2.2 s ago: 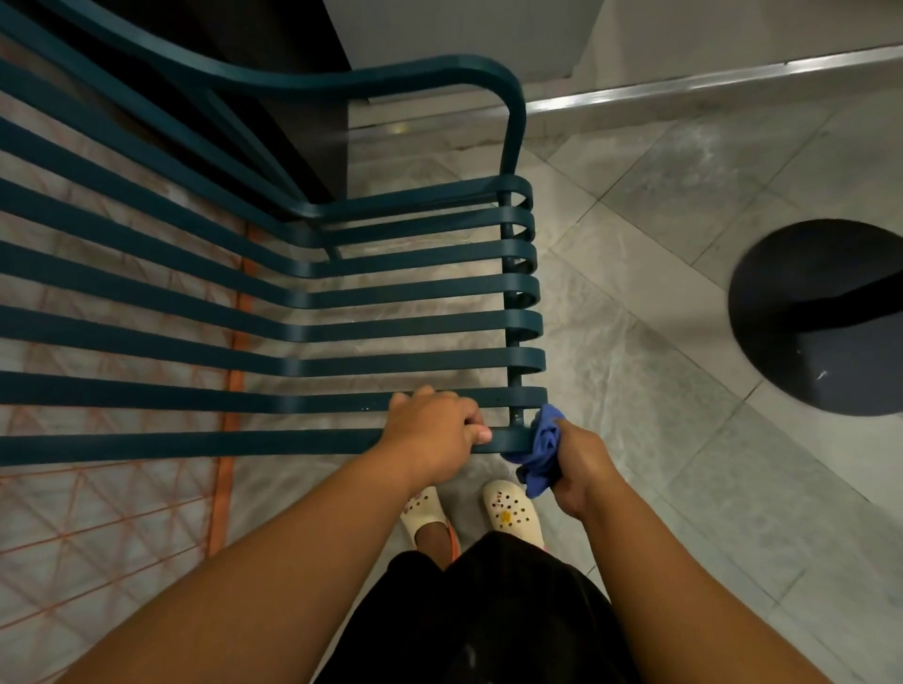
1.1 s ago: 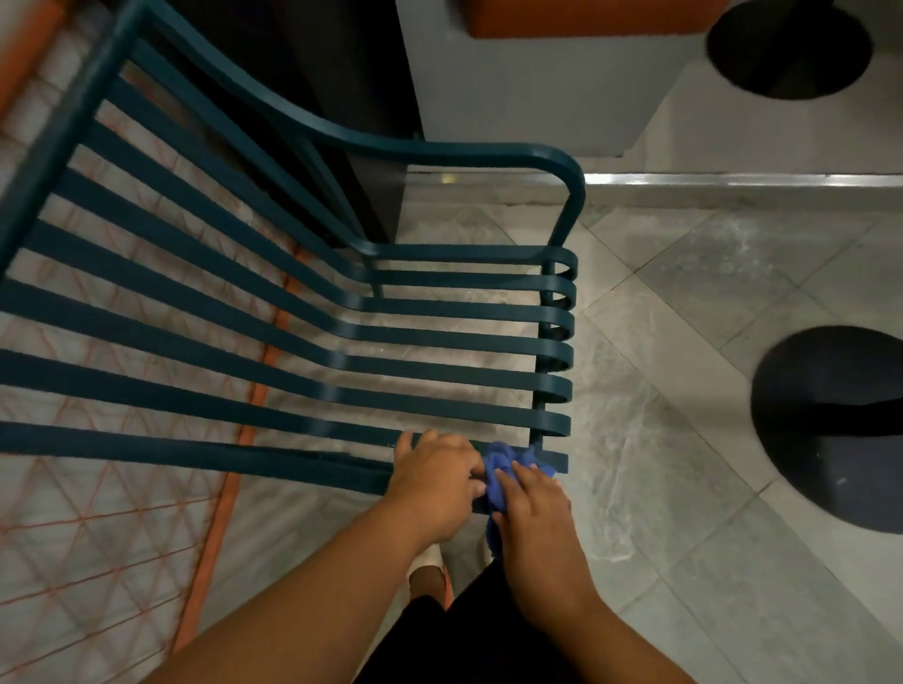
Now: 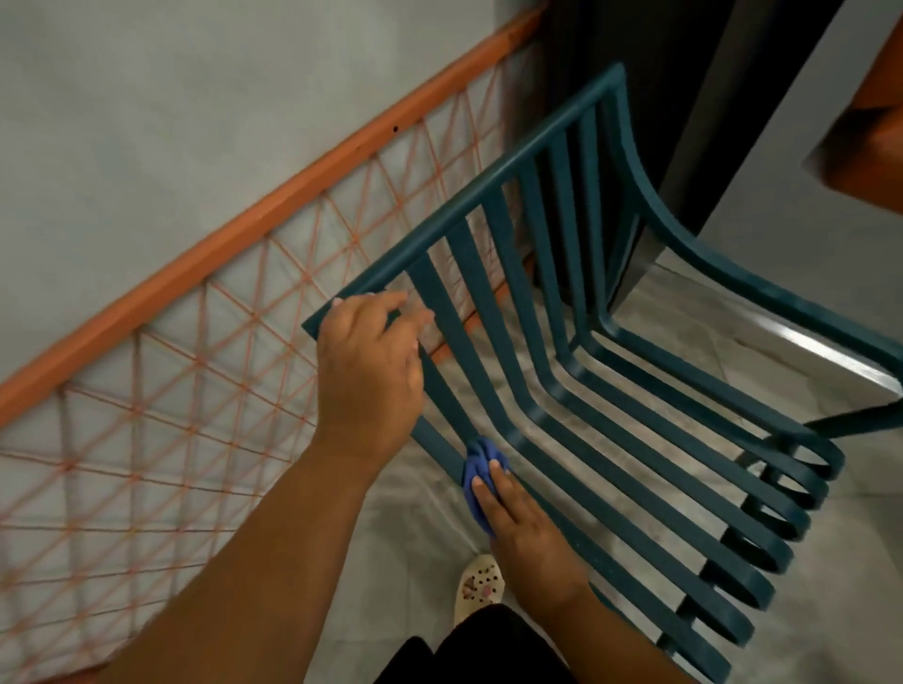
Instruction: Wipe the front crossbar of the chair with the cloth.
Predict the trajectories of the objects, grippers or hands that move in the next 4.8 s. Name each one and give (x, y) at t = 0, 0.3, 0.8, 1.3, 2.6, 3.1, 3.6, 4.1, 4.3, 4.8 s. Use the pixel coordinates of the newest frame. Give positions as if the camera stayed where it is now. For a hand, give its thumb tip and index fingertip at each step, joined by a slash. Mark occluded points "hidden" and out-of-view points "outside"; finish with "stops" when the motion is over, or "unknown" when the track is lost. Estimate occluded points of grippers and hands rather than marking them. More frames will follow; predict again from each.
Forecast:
blue cleaning cloth: (483, 477) (446, 431) (360, 310) (424, 218) (542, 116) (581, 100) (591, 225) (595, 196) (586, 245) (592, 163)
left hand: (400, 344)/(416, 310) (331, 326)/(335, 285) (288, 268)/(298, 249) (316, 253)/(312, 231) (407, 241)/(409, 237) (520, 146)/(514, 138) (518, 155)/(514, 153) stops
right hand: (491, 589)/(476, 487) (463, 514)/(435, 447) (344, 368)/(304, 323) (407, 211)/(403, 195) (531, 116)/(523, 109) (578, 91)/(603, 68) (593, 212)/(601, 212) (589, 196)/(606, 179) (601, 232)/(610, 228) (579, 173)/(598, 144)

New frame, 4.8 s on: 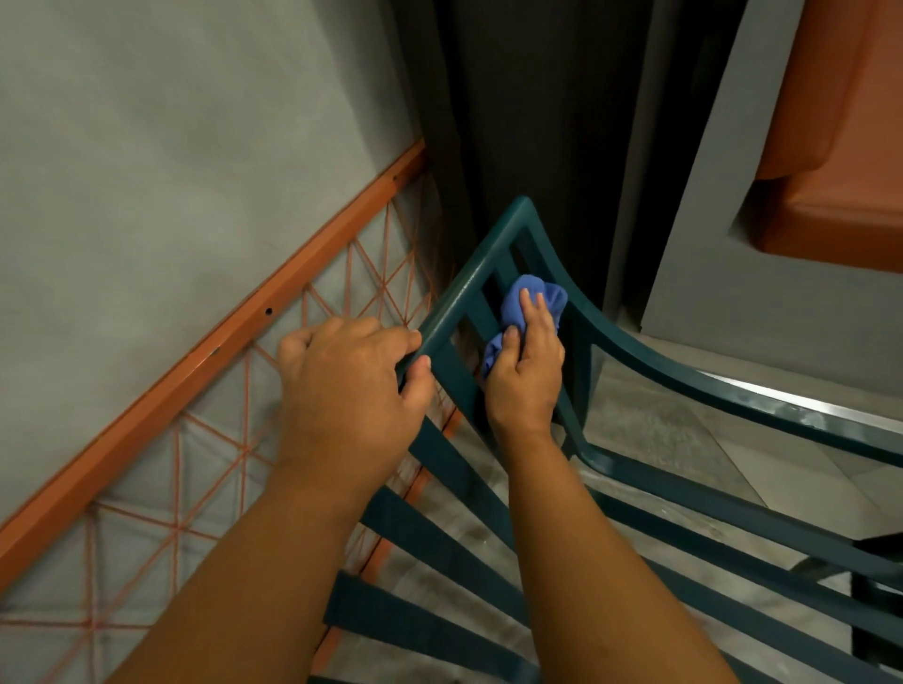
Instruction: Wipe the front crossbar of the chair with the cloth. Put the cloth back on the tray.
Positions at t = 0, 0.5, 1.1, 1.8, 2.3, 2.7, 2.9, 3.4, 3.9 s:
blue cleaning cloth: (525, 313) (513, 308) (497, 464) (457, 555) (339, 667) outside outside outside hidden
left hand: (422, 354)/(414, 344) (422, 348)/(418, 334) (422, 353)/(413, 331) (289, 494)/(309, 471) stops
right hand: (512, 328)/(525, 290) (524, 295)/(529, 270) (466, 495)/(488, 441) (431, 568)/(460, 514) (290, 683)/(312, 616) outside/(352, 654) (326, 670)/(293, 662) outside unknown

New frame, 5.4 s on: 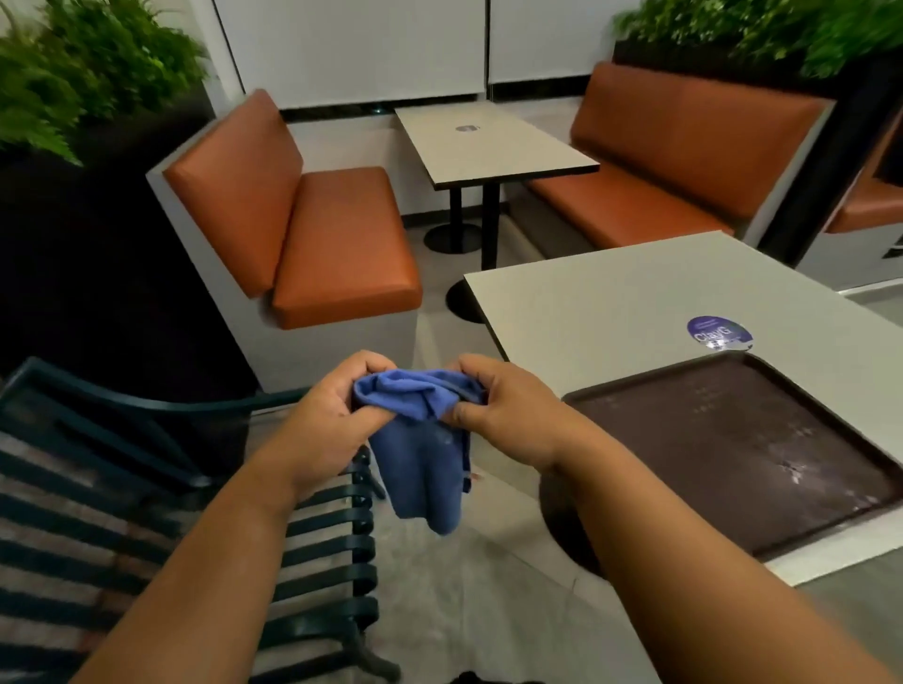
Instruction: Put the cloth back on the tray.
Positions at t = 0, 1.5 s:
blue cleaning cloth: (420, 437) (675, 490)
left hand: (402, 400)/(405, 395) (625, 467)/(653, 466)
right hand: (437, 403)/(454, 407) (678, 512)/(644, 459)

